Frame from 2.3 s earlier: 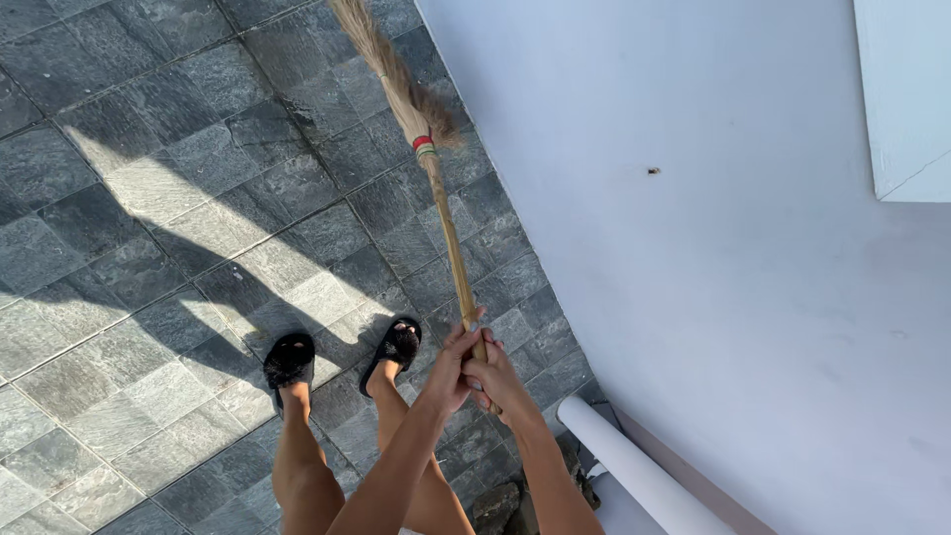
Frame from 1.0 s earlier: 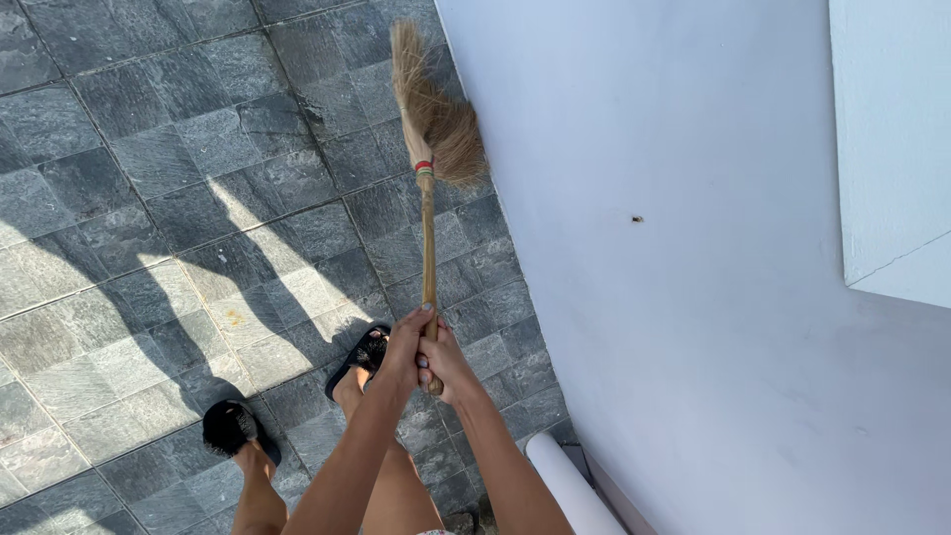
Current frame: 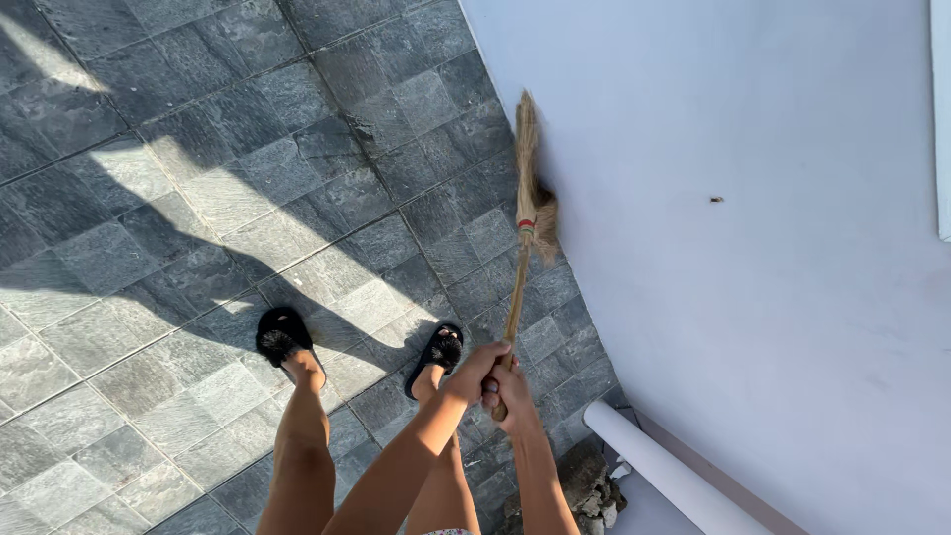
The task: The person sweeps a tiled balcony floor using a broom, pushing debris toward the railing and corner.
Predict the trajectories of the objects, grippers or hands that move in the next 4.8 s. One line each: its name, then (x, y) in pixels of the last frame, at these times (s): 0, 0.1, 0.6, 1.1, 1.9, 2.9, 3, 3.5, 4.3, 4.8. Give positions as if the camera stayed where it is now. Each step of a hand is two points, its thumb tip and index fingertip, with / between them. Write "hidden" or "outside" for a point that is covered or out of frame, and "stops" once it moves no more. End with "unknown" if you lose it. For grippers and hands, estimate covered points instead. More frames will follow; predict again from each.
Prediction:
straw broom with wooden handle: (526, 226) (476, 214) (460, 175) (237, 88) (282, 187) (364, 44) outside outside outside outside
left hand: (509, 340)/(514, 359) (480, 321)/(480, 341) (453, 325)/(480, 333) (315, 212)/(315, 226) (308, 247)/(317, 262) (429, 161)/(429, 169) (414, 112)/(413, 117) (431, 66)/(437, 76) outside outside
right hand: (487, 364)/(490, 367) (460, 329)/(467, 337) (425, 370)/(428, 374) (297, 261)/(315, 253) (300, 275)/(309, 279) (412, 180)/(426, 181) (409, 151)/(417, 148) (418, 112)/(428, 116) outside outside

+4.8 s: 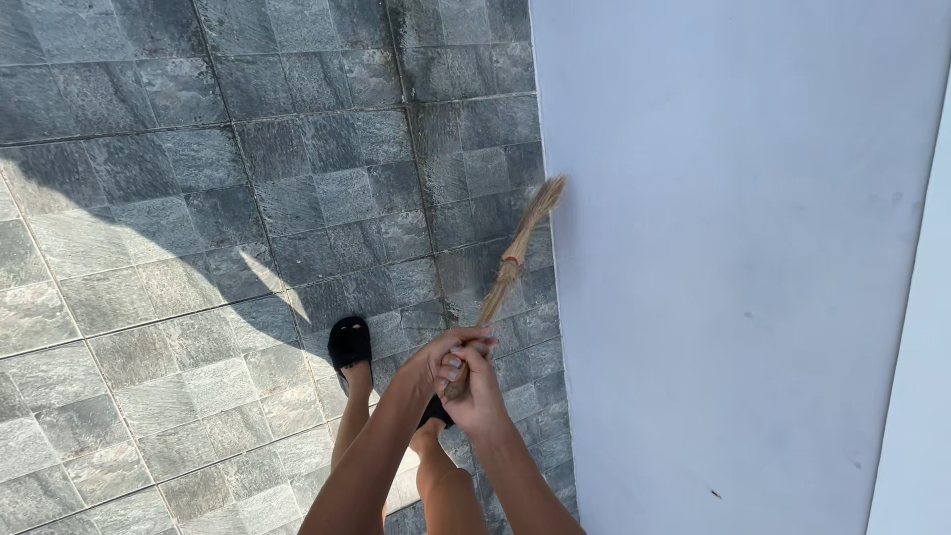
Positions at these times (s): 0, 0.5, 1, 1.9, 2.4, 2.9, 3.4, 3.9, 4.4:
straw broom with wooden handle: (511, 263) (416, 65) (451, 169) (492, 15) outside outside outside outside (366, 419)
left hand: (482, 324)/(491, 338) (474, 246)/(473, 257) (468, 246)/(464, 260) (540, 147)/(540, 155) (506, 105)/(509, 116) (517, 83)/(517, 75) outside (452, 57)/(425, 57) (463, 303)/(462, 306)
right hand: (458, 347)/(465, 351) (459, 293)/(468, 296) (447, 264)/(455, 265) (545, 179)/(551, 178) (489, 122)/(499, 127) (498, 107)/(505, 109) (465, 14)/(465, 12) (458, 90)/(434, 63) (475, 303)/(484, 306)

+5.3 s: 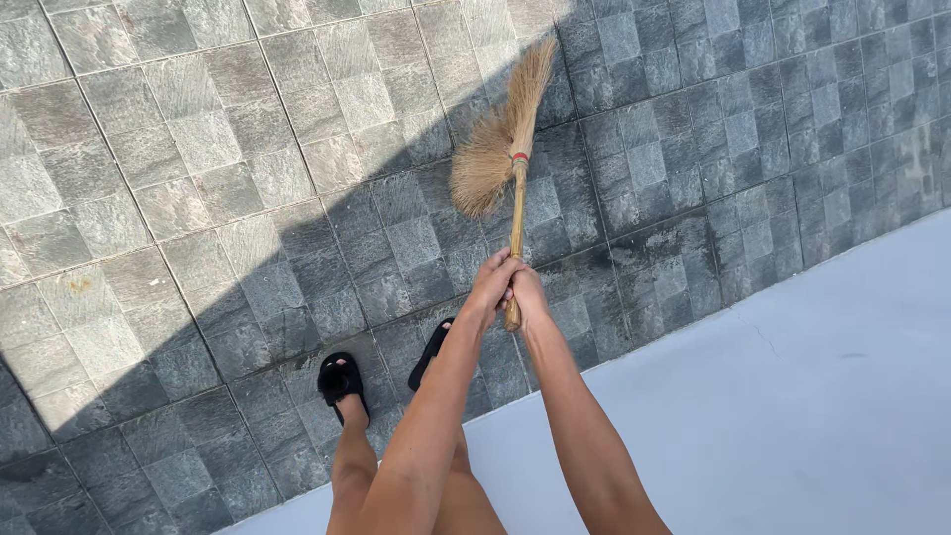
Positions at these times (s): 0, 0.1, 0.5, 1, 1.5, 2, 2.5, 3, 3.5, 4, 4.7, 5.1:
straw broom with wooden handle: (520, 159) (517, 138) (294, 217) (576, 182) (410, 225) (643, 206) (434, 144) (435, 184) (306, 24) (155, 192) outside outside
left hand: (521, 262)/(514, 252) (522, 270)/(508, 252) (424, 308)/(380, 301) (576, 287)/(559, 274) (520, 319)/(483, 311) (622, 326)/(590, 309) (433, 267)/(472, 267) (441, 268)/(456, 270) (292, 227)/(319, 224) (239, 241)/(258, 246) (503, 125)/(485, 113) (205, 92)/(162, 104)
right hand: (509, 266)/(504, 274) (509, 273)/(500, 279) (406, 317)/(406, 330) (560, 288)/(553, 296) (502, 333)/(500, 342) (604, 304)/(605, 309) (477, 328)/(468, 321) (488, 257)/(484, 260) (304, 248)/(301, 235) (258, 262)/(269, 272) (490, 141)/(483, 145) (205, 140)/(212, 154)

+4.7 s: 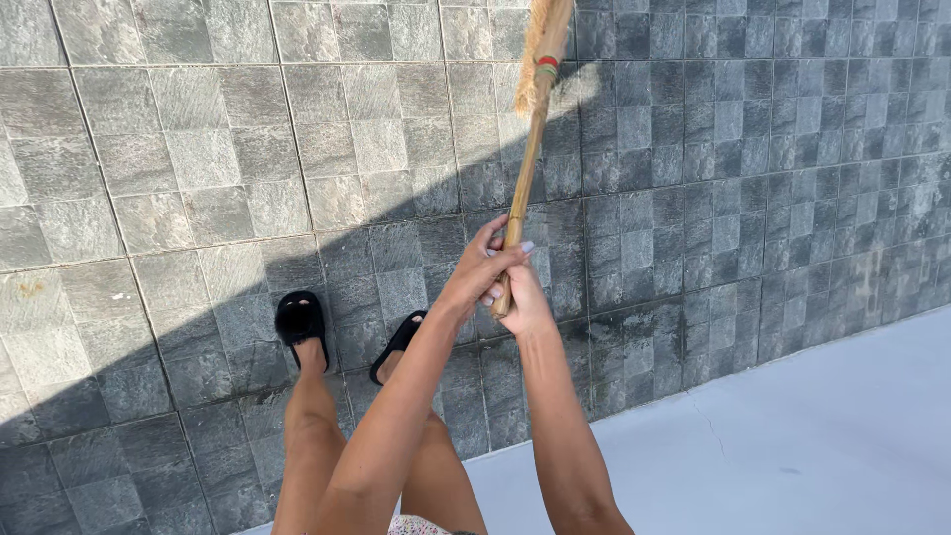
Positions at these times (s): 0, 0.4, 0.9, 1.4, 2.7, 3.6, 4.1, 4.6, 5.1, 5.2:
straw broom with wooden handle: (547, 65) (16, 25) (451, 102) outside (534, 122) outside outside outside outside outside
left hand: (524, 251)/(505, 221) (228, 178)/(174, 169) (440, 197)/(431, 186) (336, 104)/(348, 88) (579, 241)/(565, 251) (476, 97)/(482, 120) (299, 12)/(270, 19) outside outside (580, 48)/(547, 49)
right hand: (505, 249)/(497, 251) (214, 206)/(219, 223) (429, 206)/(426, 208) (321, 140)/(326, 148) (605, 277)/(594, 272) (486, 129)/(484, 121) (277, 68)/(281, 73) outside (491, 31)/(491, 26) (547, 85)/(546, 79)

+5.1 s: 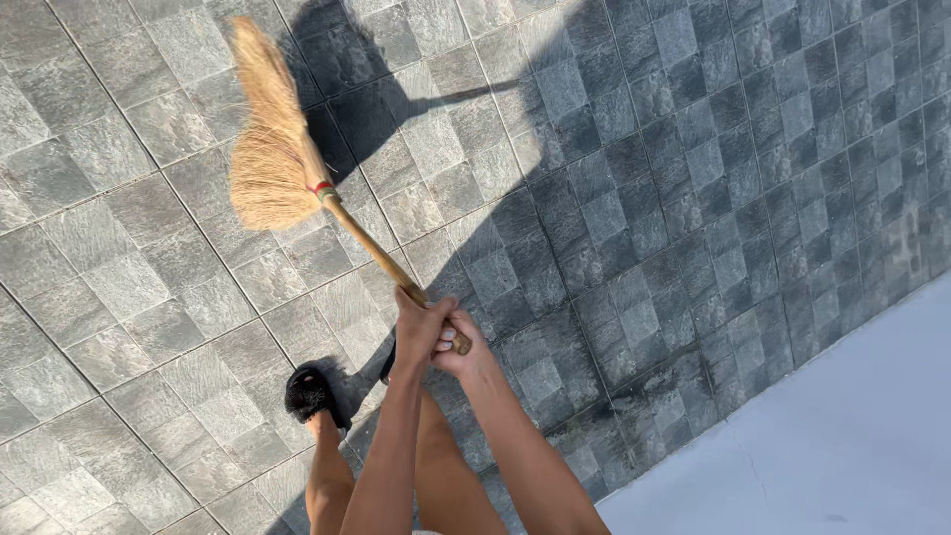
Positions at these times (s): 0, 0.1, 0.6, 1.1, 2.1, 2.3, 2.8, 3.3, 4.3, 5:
straw broom with wooden handle: (325, 192) (448, 211) (580, 109) outside outside outside (551, 77) outside outside outside
left hand: (452, 300)/(412, 289) (523, 318)/(494, 301) (521, 286)/(508, 254) (115, 209)/(59, 207) (150, 173)/(121, 144) (127, 169)/(99, 177) (555, 177)/(543, 184) (414, 62)/(352, 53) outside outside
right hand: (437, 305)/(435, 312) (505, 317)/(501, 320) (507, 282)/(498, 284) (130, 231)/(131, 250) (152, 178)/(128, 190) (155, 214)/(162, 221) (539, 203)/(538, 207) (387, 80)/(377, 94) outside outside

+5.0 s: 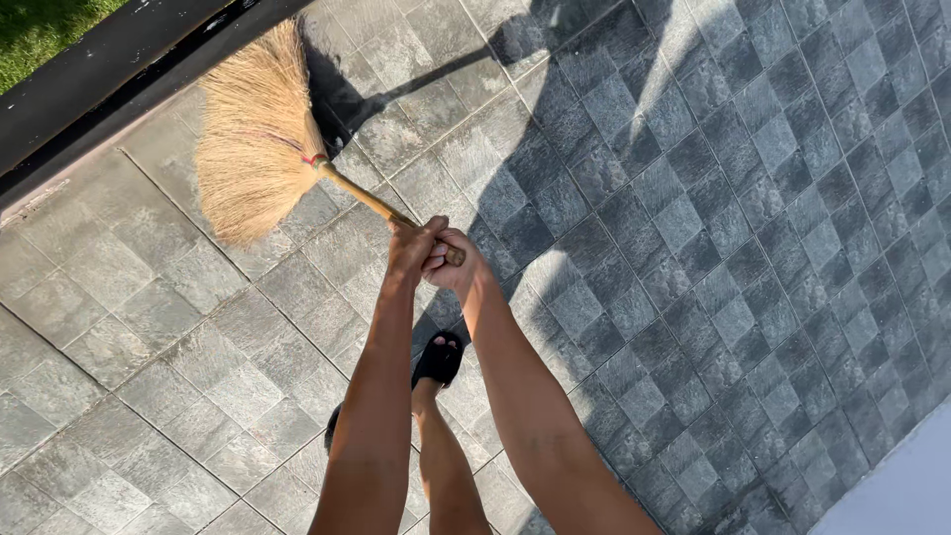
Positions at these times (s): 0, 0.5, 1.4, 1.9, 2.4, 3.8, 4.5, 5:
straw broom with wooden handle: (319, 163) (663, 116) (577, 62) outside (615, 218) (694, 369) (874, 479) (782, 414)
left hand: (444, 219)/(436, 234) (644, 221)/(624, 205) (585, 181)/(569, 178) (548, 194)/(497, 156) (619, 326)/(601, 311) (660, 344)/(653, 330) (806, 449)/(780, 454) (735, 428)/(729, 434)
right hand: (430, 229)/(437, 235) (627, 217)/(621, 222) (558, 197)/(555, 200) (514, 209)/(495, 218) (577, 325)/(578, 326) (642, 329)/(643, 330) (744, 419)/(739, 418) (703, 406)/(705, 415)

